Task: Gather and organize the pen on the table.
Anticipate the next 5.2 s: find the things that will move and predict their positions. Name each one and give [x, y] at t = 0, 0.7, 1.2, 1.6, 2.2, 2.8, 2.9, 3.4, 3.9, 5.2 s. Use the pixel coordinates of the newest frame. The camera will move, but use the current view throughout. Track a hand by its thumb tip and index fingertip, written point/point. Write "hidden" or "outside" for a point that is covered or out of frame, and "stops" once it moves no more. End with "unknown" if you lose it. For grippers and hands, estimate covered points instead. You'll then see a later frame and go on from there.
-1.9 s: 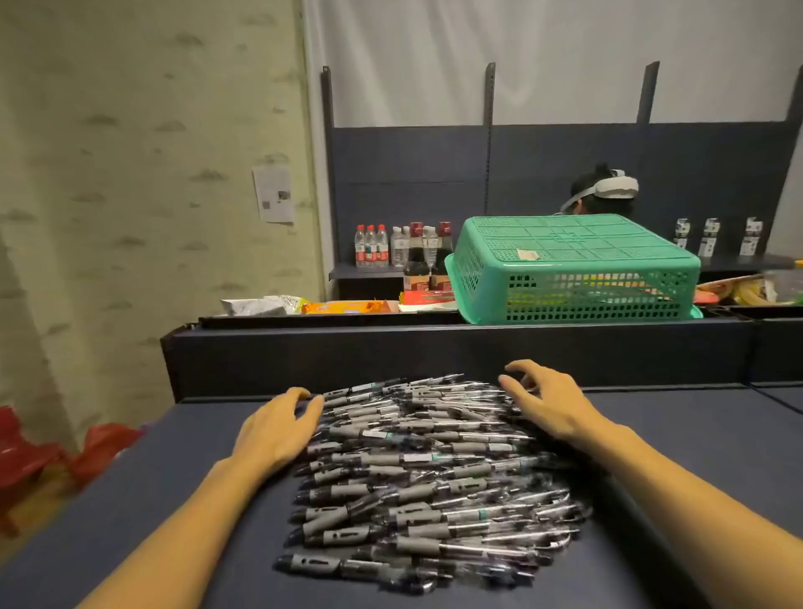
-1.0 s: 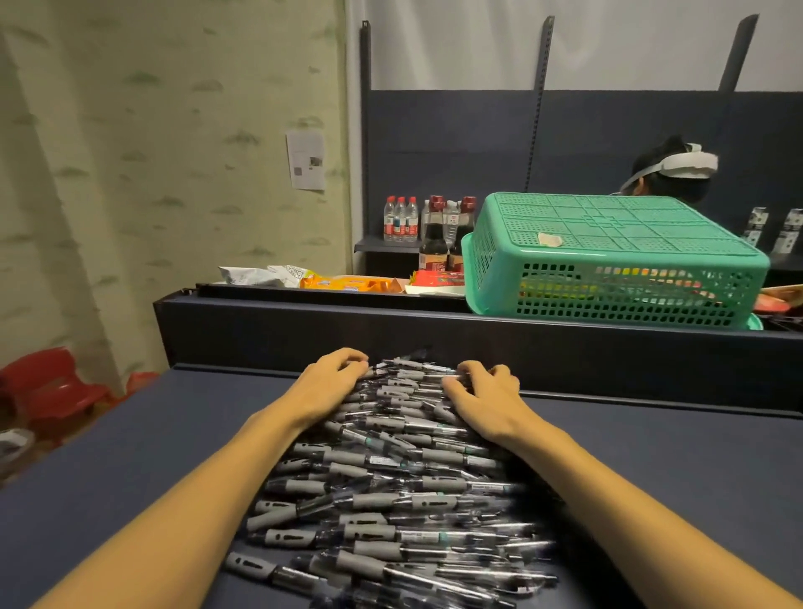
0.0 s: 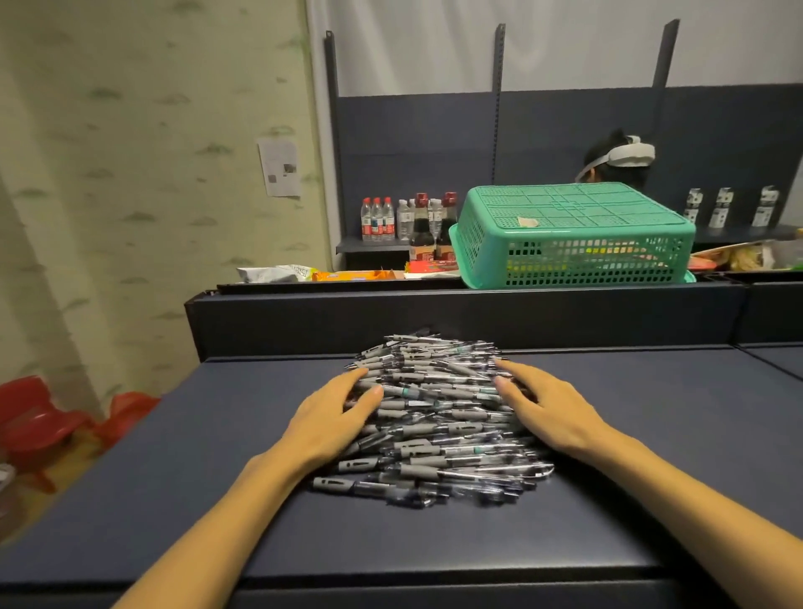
left hand: [378, 384]/[370, 363] [373, 382]/[366, 375] [383, 482]/[362, 404] [411, 485]/[377, 414] [438, 528]/[392, 424] [456, 497]/[396, 414] [450, 489]/[397, 414] [443, 483]/[424, 417] [458, 514]/[426, 422] [395, 370]/[370, 350]
right hand: [499, 378]/[494, 357] [481, 375]/[473, 353] [505, 457]/[494, 396] [467, 501]/[459, 415] [479, 487]/[473, 414] [466, 459]/[451, 397] [456, 493]/[436, 415] [449, 482]/[447, 402] [469, 470]/[451, 403] [482, 374]/[479, 352]

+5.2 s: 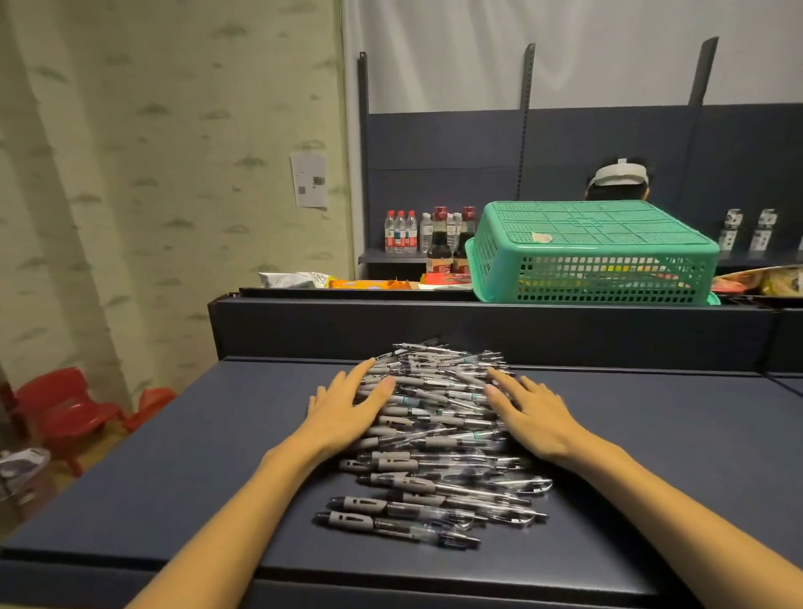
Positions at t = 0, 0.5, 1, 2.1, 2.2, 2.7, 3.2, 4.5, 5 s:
pile of grey pens: [437, 439] [431, 438] [433, 443] [432, 446] [433, 447] [431, 450] [428, 452] [427, 422] [432, 423]
left hand: [397, 376]/[376, 356] [386, 374]/[374, 361] [388, 373]/[372, 356] [385, 365]/[381, 358] [379, 366]/[377, 358] [385, 369]/[377, 349] [382, 372]/[376, 355] [442, 534]/[447, 450] [464, 542]/[454, 458]
right hand: [485, 385]/[486, 365] [470, 367]/[473, 346] [472, 364]/[485, 337] [467, 341]/[474, 323] [465, 340]/[468, 323] [476, 355]/[491, 343] [459, 359]/[476, 338] [560, 446]/[552, 398] [624, 499]/[605, 445]

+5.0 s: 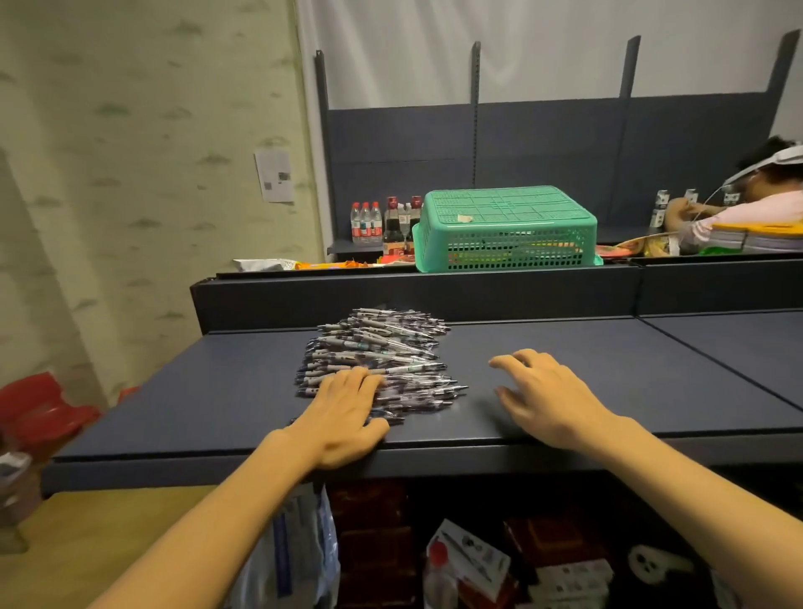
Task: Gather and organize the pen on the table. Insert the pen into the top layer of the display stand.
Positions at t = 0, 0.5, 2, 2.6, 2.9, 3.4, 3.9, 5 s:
bunch of grey pens: hidden hidden [383, 393] [393, 402] [393, 379] [462, 346] [718, 359] outside
left hand: [386, 415]/[387, 376] [387, 412]/[386, 390] [377, 412]/[369, 396] [381, 396]/[386, 382] [381, 364]/[388, 353] [432, 339]/[441, 342] [692, 347]/[695, 346] outside
right hand: [493, 385]/[488, 356] [493, 375]/[484, 350] [490, 376]/[484, 358] [503, 363]/[497, 349] [517, 357]/[515, 339] [622, 363]/[615, 341] outside outside

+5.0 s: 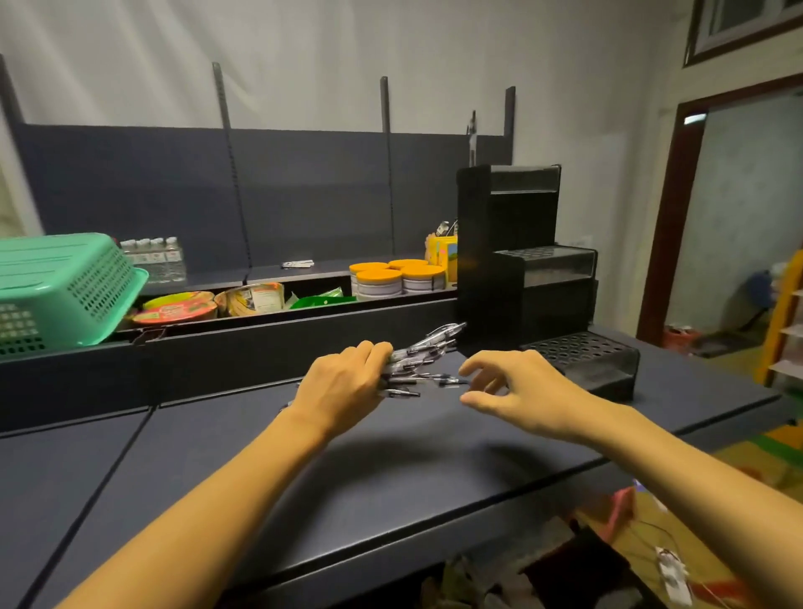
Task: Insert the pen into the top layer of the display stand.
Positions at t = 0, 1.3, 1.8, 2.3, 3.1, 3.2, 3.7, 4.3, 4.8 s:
bunch of grey pens: [395, 369] [494, 227] [502, 188] [488, 173] [476, 175] [476, 175] [480, 174] stops
grey click pen: hidden [553, 222] [560, 176] [563, 131] [506, 128] [505, 128] [496, 149] [494, 150] [528, 142]
click pen with teal label: hidden [516, 198] [526, 159] [511, 144] [495, 146] [496, 145] [499, 143] stops
left hand: [381, 374]/[382, 354] [490, 237]/[487, 217] [507, 197]/[492, 182] [491, 187]/[491, 183] [490, 184]/[484, 187] [491, 184]/[485, 187] [493, 184]/[488, 187] stops
right hand: [457, 396]/[452, 372] [537, 233]/[526, 229] [537, 184]/[530, 182] [568, 113]/[549, 123] [493, 113]/[484, 113] [492, 115]/[481, 116] [475, 142]/[473, 161] [472, 142]/[478, 147] [484, 143]/[479, 155]

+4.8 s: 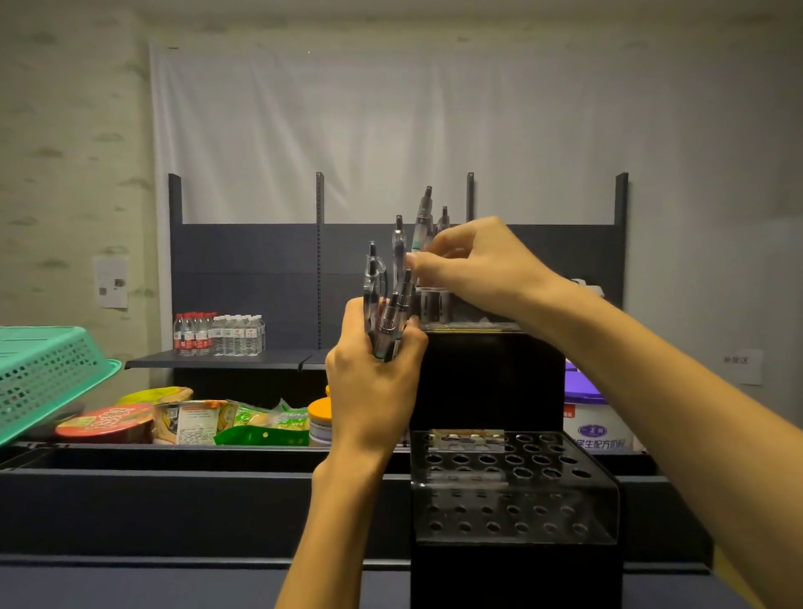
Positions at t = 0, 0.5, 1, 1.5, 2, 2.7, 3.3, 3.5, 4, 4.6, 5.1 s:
bunch of grey pens: [389, 305] [394, 305] [402, 308] [402, 309] [404, 310] [401, 315] [416, 316] [418, 316] [427, 321] [436, 324] [435, 321]
click pen with teal label: [418, 251] [500, 211] [483, 222] [459, 259] [465, 259] stops
grey click pen: hidden hidden hidden hidden hidden [468, 238] [517, 213] [505, 218] [482, 254] stops
left hand: [415, 316]/[402, 315] [422, 317]/[410, 324] [429, 318]/[417, 324] [431, 320]/[417, 325] [433, 323]/[418, 325] [449, 310]/[419, 315] [461, 318]/[437, 318] [463, 317]/[440, 318] [473, 322]/[448, 319] [486, 328]/[455, 324] [477, 324]/[454, 329]
right hand: [399, 254]/[407, 270] [501, 205]/[491, 215] [479, 210]/[479, 223] [449, 260]/[462, 272] [460, 233]/[466, 241] [465, 221]/[459, 237] [516, 198]/[522, 191] [500, 212]/[509, 193] [477, 252]/[482, 259] [482, 225]/[498, 234] [474, 278]/[468, 306]

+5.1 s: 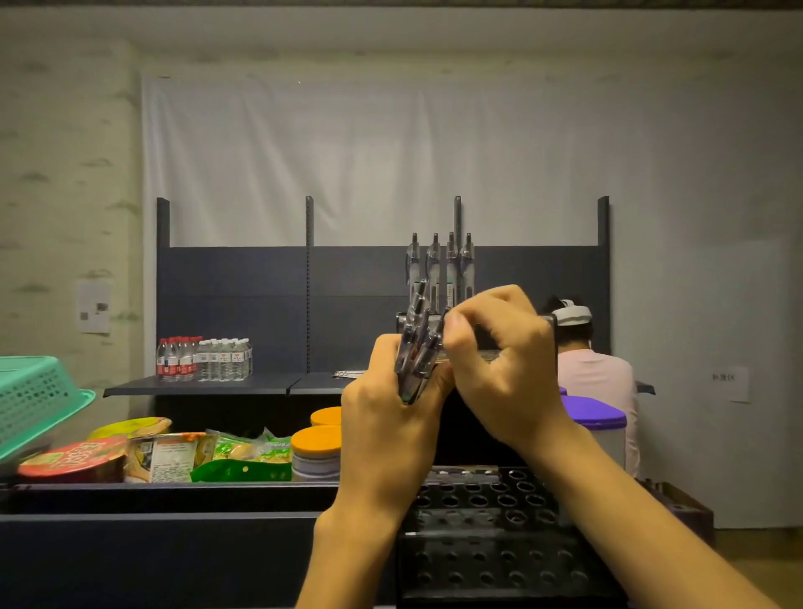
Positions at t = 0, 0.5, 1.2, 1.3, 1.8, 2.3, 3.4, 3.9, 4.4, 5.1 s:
bunch of grey pens: [415, 353] [401, 347] [391, 345] [391, 344] [382, 335] [392, 344] [394, 352] [386, 349] [394, 340] [419, 349]
grey click pen: hidden [417, 349] [537, 251] [542, 240] [503, 256] [486, 287] stops
grey click pen: hidden hidden hidden hidden hidden hidden [418, 341] [467, 338] [570, 235] [507, 278]
left hand: [459, 356]/[436, 361] [444, 355]/[412, 351] [438, 358]/[408, 364] [424, 358]/[406, 365] [404, 343]/[407, 355] [432, 355]/[414, 352] [435, 352]/[426, 351] [426, 353]/[427, 357] [420, 348]/[418, 361] [443, 355]/[441, 371]
right hand: [454, 308]/[450, 336] [395, 364]/[416, 366] [551, 222]/[538, 237] [556, 215]/[543, 230] [504, 245]/[501, 243] [477, 280]/[484, 290] [423, 345]/[418, 367] [501, 269]/[483, 290] [571, 225]/[606, 198] [500, 276]/[512, 240]

